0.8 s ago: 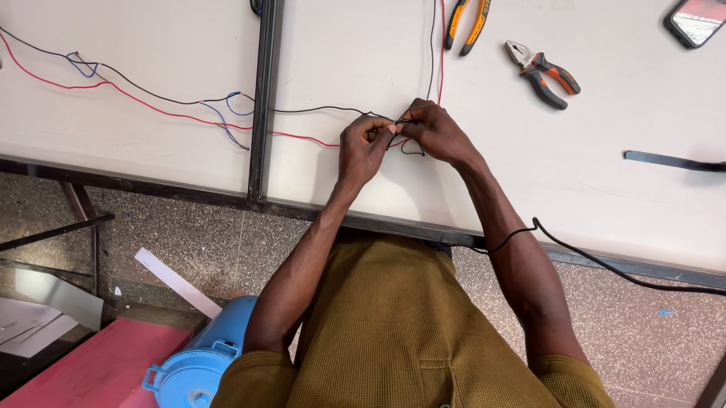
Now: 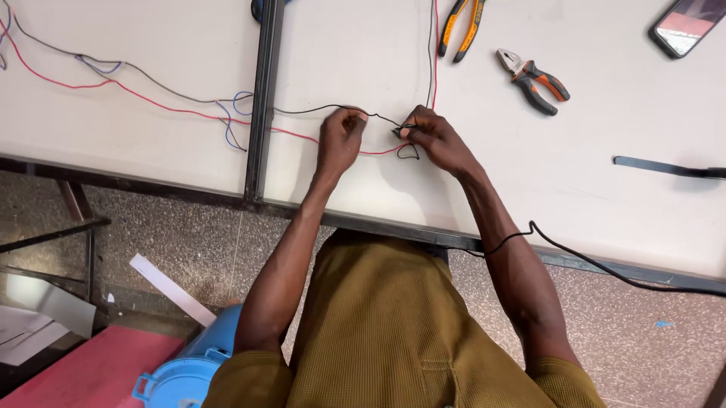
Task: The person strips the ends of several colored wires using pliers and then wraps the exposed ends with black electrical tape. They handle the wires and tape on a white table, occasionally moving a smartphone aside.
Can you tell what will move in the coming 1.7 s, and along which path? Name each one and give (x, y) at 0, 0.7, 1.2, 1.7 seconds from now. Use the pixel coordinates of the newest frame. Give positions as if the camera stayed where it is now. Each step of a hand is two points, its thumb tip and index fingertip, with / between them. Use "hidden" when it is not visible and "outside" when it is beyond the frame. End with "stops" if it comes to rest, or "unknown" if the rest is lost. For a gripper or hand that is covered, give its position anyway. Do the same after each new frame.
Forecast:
left hand: (362, 119)/(365, 118) (392, 141)/(392, 146) (393, 104)/(396, 112) (391, 131)/(400, 124)
right hand: (404, 135)/(402, 141) (400, 131)/(399, 139) (393, 125)/(394, 131) (400, 119)/(403, 138)

